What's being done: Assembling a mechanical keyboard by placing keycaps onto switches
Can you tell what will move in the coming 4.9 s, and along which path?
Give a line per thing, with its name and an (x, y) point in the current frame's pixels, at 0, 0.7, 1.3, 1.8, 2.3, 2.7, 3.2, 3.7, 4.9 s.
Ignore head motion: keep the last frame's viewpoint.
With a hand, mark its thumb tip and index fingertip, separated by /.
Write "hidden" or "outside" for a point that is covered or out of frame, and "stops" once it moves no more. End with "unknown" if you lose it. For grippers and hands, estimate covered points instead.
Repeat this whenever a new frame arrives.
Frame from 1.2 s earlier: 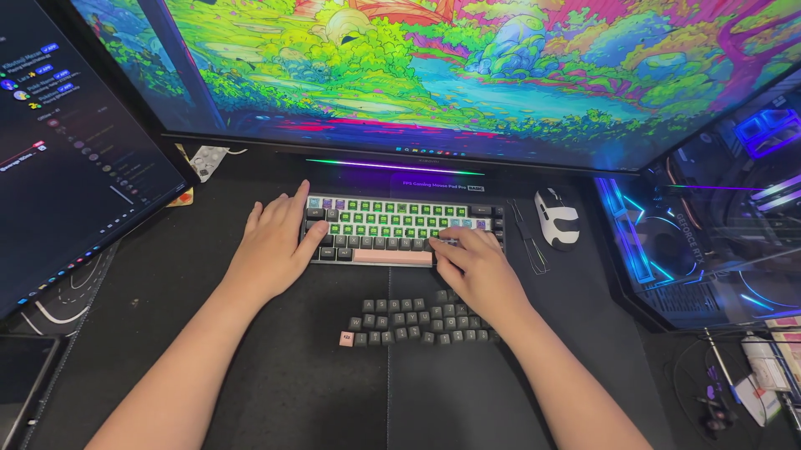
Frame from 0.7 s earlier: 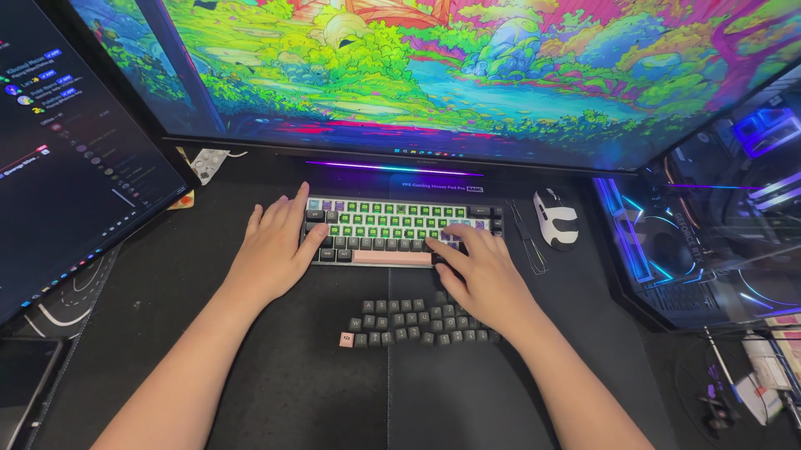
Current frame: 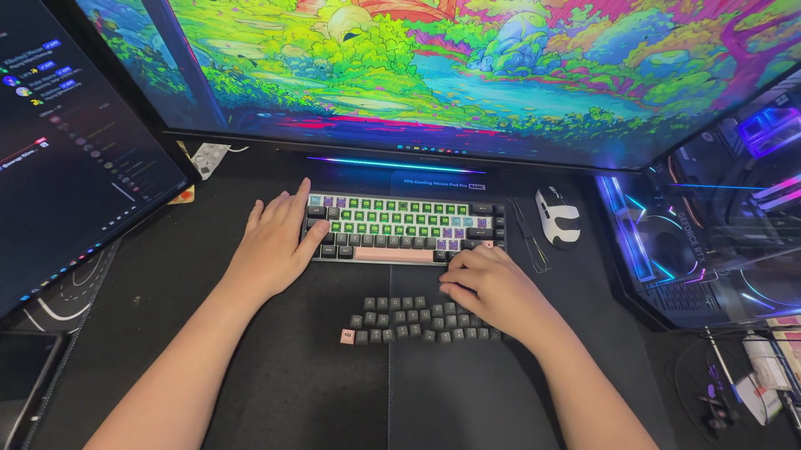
black keycap: (444, 289) (444, 241) stops
black keycap: (454, 293) (454, 293) (454, 293) (458, 286) (460, 242) stops
black keycap: (369, 304) (369, 304) (369, 304) (369, 304) (369, 304) (369, 304) (369, 304) (368, 303) (337, 226)
left hand: (328, 223)/(307, 184) (329, 225)/(308, 186) (329, 225)/(307, 184) (327, 226)/(307, 183) (327, 226)/(306, 183) (328, 226)/(306, 183) (329, 226)/(307, 184) (359, 300)/(368, 298) (328, 231)/(339, 225)
right hand: (449, 289)/(446, 286) (452, 245)/(446, 237) (448, 259)/(443, 250) (462, 288)/(461, 283) (466, 250)/(462, 239) (461, 248)/(455, 242) (459, 254)/(453, 248) (474, 261)/(465, 241) (469, 262)/(464, 258)

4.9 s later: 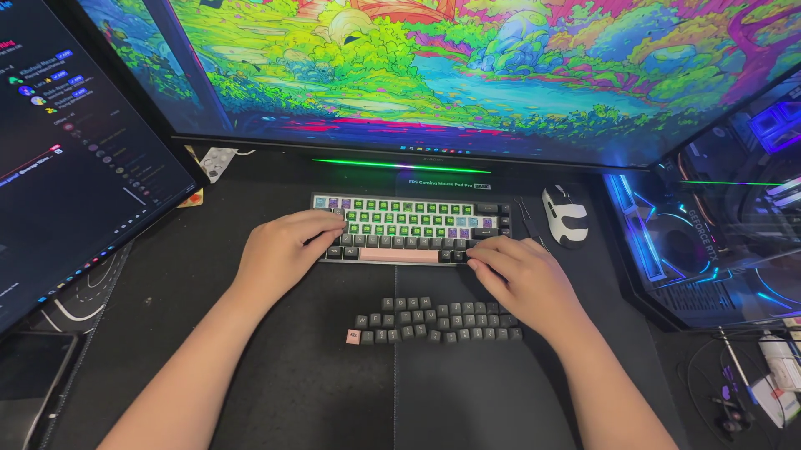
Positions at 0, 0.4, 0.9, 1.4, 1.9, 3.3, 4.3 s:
black keycap: (388, 304) (388, 304) (388, 304) (389, 301) (381, 259) (353, 230) (353, 228)
left hand: (334, 232)/(344, 226) (336, 236)/(340, 231) (341, 242)/(343, 231) (389, 302)/(388, 298) (378, 269)/(387, 264) (354, 240)/(353, 237) (396, 290)/(404, 289)
right hand: (475, 261)/(469, 258) (473, 265)/(468, 262) (468, 269)/(462, 266) (456, 278)/(450, 274) (457, 278)/(452, 273) (456, 280)/(452, 277) (453, 283)/(450, 278)

